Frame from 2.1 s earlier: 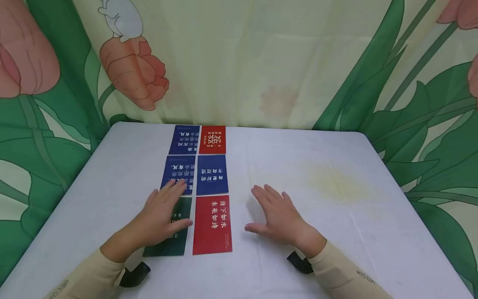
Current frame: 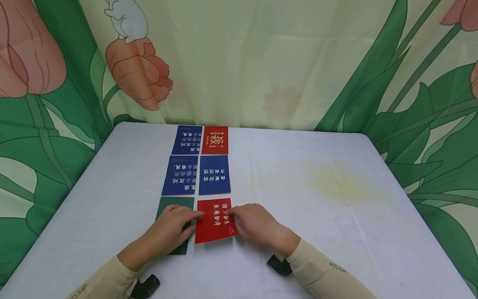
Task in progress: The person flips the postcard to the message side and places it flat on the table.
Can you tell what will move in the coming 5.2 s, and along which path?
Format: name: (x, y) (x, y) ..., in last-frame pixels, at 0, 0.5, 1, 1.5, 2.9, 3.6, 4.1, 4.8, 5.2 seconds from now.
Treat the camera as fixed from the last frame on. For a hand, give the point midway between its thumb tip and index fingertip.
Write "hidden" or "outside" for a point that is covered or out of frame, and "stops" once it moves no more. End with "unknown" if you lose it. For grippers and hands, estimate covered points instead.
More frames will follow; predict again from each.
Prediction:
red postcard with two lines of white text: (215, 220) (214, 214) (213, 205) (213, 203) (212, 219) stops
left hand: (202, 224) (199, 215) (194, 204) (198, 205) (201, 222) (201, 226) (201, 220) (209, 183) (211, 181)
right hand: (233, 222) (233, 214) (234, 205) (234, 201) (229, 217) (226, 220) (228, 215) (231, 183) (228, 181)

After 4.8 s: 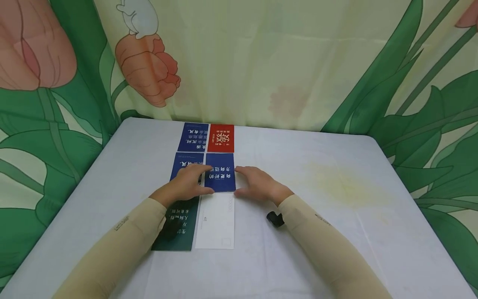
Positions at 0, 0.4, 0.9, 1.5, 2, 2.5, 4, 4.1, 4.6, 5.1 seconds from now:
blue postcard with two lines of white text: (220, 172) (220, 172) (219, 172) (220, 167) (220, 169) (221, 159) (221, 161) (221, 162) (221, 168) (220, 171)
left hand: (215, 181) (216, 179) (217, 179) (211, 174) (210, 169) (207, 155) (210, 161) (211, 161) (210, 166) (212, 170)
right hand: (237, 182) (233, 179) (232, 180) (231, 172) (234, 168) (239, 156) (237, 158) (236, 159) (235, 165) (235, 168)

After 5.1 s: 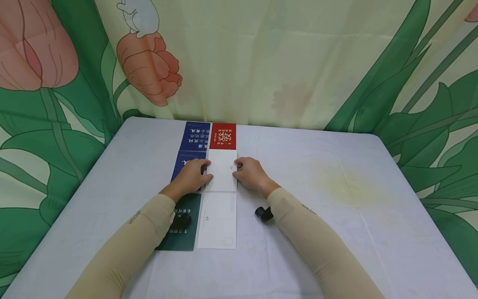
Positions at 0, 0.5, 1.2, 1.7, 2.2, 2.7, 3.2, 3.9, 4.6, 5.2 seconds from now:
left hand: (214, 170) (213, 170) (213, 171) (213, 172) (213, 171) (211, 159) (212, 141) (219, 139) (217, 143) (217, 144)
right hand: (237, 168) (236, 169) (235, 170) (235, 170) (235, 169) (239, 160) (245, 144) (235, 139) (231, 144) (230, 144)

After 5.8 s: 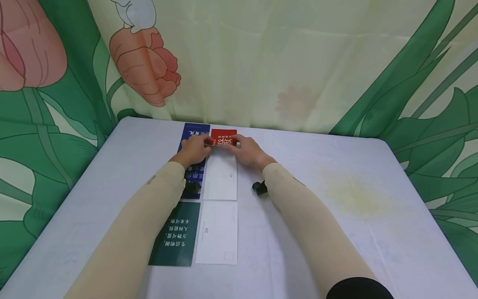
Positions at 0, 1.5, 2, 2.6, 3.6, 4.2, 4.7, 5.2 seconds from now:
left hand: (214, 144) (212, 135) (212, 130) (214, 134) (215, 142) stops
right hand: (230, 142) (241, 132) (240, 132) (240, 135) (237, 143) stops

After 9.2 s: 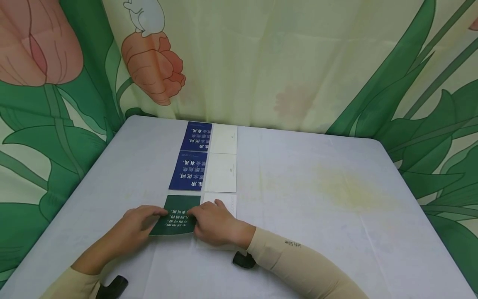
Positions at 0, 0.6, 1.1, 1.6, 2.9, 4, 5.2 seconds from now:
dark green postcard with white text: (177, 216) (175, 213) (171, 200) (176, 200) (177, 212) (178, 217) (178, 217)
left hand: (164, 220) (158, 214) (151, 204) (156, 203) (163, 213) (165, 217) (166, 216)
right hand: (194, 221) (193, 215) (194, 204) (195, 204) (195, 211) (195, 216) (195, 215)

